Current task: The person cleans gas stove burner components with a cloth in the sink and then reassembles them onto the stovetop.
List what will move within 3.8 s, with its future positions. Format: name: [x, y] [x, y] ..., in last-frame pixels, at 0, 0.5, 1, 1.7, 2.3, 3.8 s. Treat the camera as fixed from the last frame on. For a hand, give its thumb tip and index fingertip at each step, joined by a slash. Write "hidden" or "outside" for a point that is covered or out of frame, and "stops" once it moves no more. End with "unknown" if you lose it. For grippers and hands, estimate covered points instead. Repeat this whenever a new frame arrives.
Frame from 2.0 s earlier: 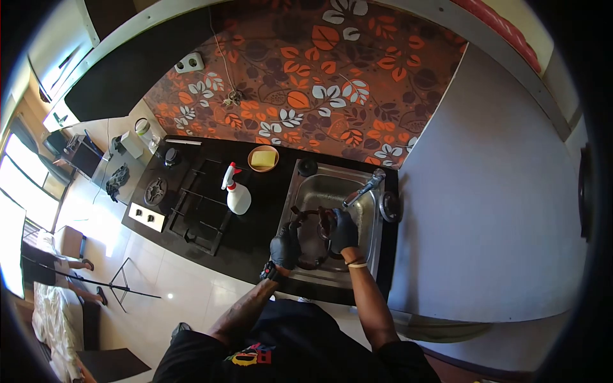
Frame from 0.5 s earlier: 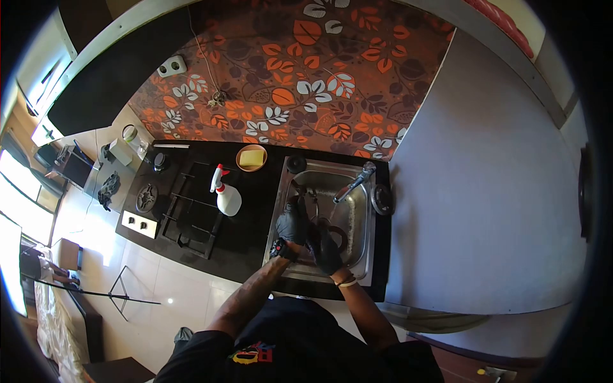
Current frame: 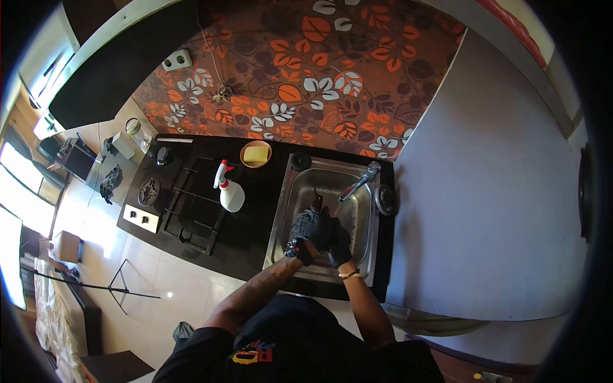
round black pan support: [317, 213] [321, 220] [326, 225] [322, 242] [317, 231] [326, 226]
dark red cloth: [327, 247] [331, 263] [329, 225] [342, 246] [384, 242] [388, 243]
left hand: [330, 216]/[321, 212] [331, 221]/[325, 216] [329, 229]/[327, 227] [326, 248]/[320, 242] [325, 225]/[321, 221] [335, 205]/[330, 211]
right hand: [328, 225]/[325, 222] [329, 252]/[330, 243] [333, 224]/[333, 216] [341, 239]/[340, 227] [385, 233]/[388, 229] [353, 230]/[348, 232]

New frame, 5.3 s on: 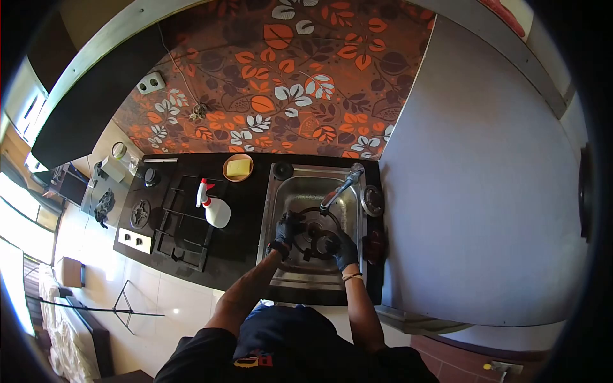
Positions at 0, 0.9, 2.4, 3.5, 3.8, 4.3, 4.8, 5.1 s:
round black pan support: [314, 233] [331, 219] [303, 198] [299, 233] [301, 233] [302, 232] [284, 238] [257, 249]
left hand: [298, 219]/[302, 216] [316, 210]/[317, 208] [291, 219]/[297, 215] [311, 244]/[296, 236] [313, 243]/[297, 238] [314, 248]/[296, 242] [262, 256]/[265, 247] [234, 272]/[238, 264]
right hand: [341, 233]/[336, 231] [349, 233]/[351, 226] [330, 214]/[324, 209] [299, 250]/[297, 253] [304, 245]/[299, 248] [305, 245]/[300, 247] [309, 240]/[308, 243] [279, 249]/[280, 252]

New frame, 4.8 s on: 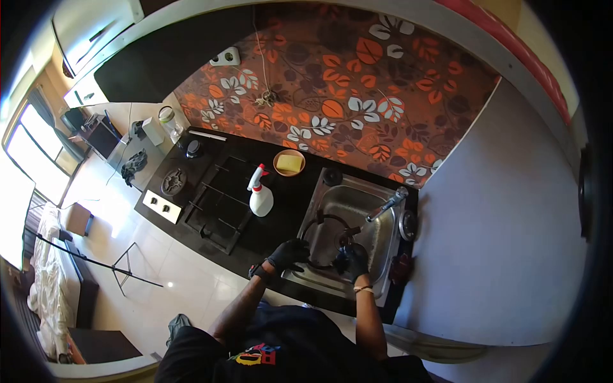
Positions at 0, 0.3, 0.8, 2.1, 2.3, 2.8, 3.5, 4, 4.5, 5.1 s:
round black pan support: [326, 240] [297, 246] [220, 226] [170, 178] stops
left hand: [304, 253]/[308, 245] [269, 263]/[275, 255] [188, 234]/[195, 229] [158, 185]/[161, 187] [159, 187]/[161, 189] [160, 188]/[161, 190] [161, 189]/[162, 188] [158, 187]/[159, 187] [181, 183]/[184, 179] [303, 250]/[308, 250]
right hand: [346, 248]/[344, 251] [319, 250]/[318, 253] [231, 231]/[234, 235] [175, 187]/[178, 187] [175, 187]/[177, 188] [175, 186]/[177, 187] [178, 189]/[187, 182] [179, 186]/[189, 181] [209, 197]/[210, 200] [365, 249]/[363, 250]

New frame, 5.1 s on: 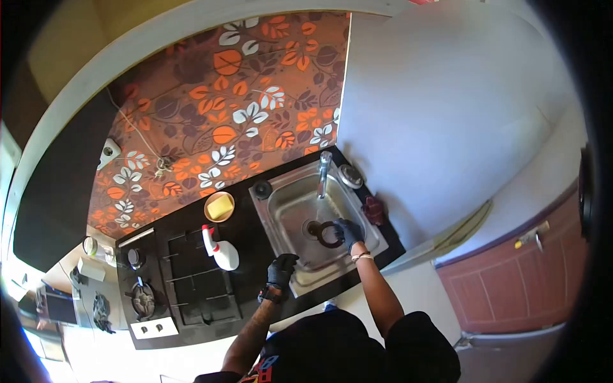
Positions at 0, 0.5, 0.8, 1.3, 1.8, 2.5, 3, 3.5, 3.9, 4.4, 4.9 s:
dark red cloth: [374, 210] [374, 210] [374, 210] [374, 210] [374, 210] [374, 210] [374, 210] [374, 210] [374, 210] [371, 203] [335, 212]
round silver burner head: [351, 176] [351, 173] [348, 172] [358, 163] [337, 220] [332, 231] [337, 233] [338, 227] [330, 235] stops
left hand: [294, 264]/[297, 260] [323, 247]/[326, 246] [318, 251]/[322, 248] [316, 253]/[318, 250] [317, 223]/[320, 221] [323, 236]/[323, 230] [340, 238]/[340, 226] [337, 239]/[332, 225] [325, 239]/[322, 232] [325, 239]/[322, 231] [319, 230]/[324, 227]
right hand: [337, 221]/[336, 223] [342, 182]/[350, 168] [347, 173]/[345, 169] [350, 164]/[351, 157] [346, 213]/[341, 209] [341, 223]/[333, 216] [345, 214]/[335, 222] [345, 215]/[336, 210] [347, 215]/[348, 208] [368, 201]/[375, 191] [337, 212]/[333, 207]

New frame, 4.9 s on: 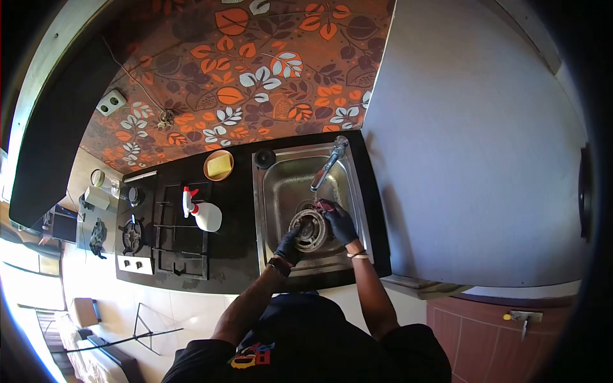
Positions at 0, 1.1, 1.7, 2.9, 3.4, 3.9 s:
dark red cloth: [326, 208] [290, 232] [286, 230] [281, 227] [293, 221] [309, 246]
round silver burner head: [308, 231] [282, 220] [283, 222] [287, 230] [283, 228] [288, 236]
left hand: [299, 223]/[308, 220] [274, 216]/[286, 210] [274, 220]/[277, 214] [295, 235]/[292, 218] [289, 239]/[283, 220] [289, 235]/[285, 217]
right hand: [325, 211]/[324, 203] [294, 245]/[289, 234] [287, 241]/[286, 229] [292, 225]/[289, 213] [305, 218]/[302, 208] [319, 228]/[315, 222]

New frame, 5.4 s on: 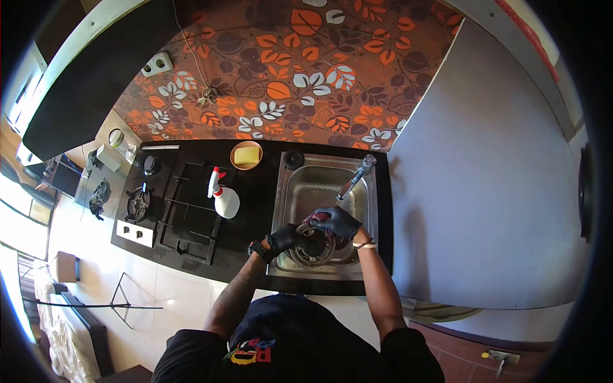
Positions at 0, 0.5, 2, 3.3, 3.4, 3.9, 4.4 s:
dark red cloth: [324, 224] [339, 225] hidden [339, 250] [342, 248] [347, 240] hidden
round silver burner head: [312, 244] [315, 229] [317, 239] [330, 231] [332, 230] [330, 229] [320, 233]
left hand: [311, 244]/[313, 233] [312, 232]/[314, 225] [323, 254]/[320, 241] [329, 241]/[322, 216] [331, 243]/[325, 219] [332, 242]/[326, 227] [328, 246]/[323, 233]
right hand: [314, 224]/[311, 221] [338, 212]/[334, 207] [316, 237]/[315, 234] [346, 228]/[344, 221] [351, 224]/[345, 219] [360, 217]/[345, 216] [326, 217]/[326, 219]

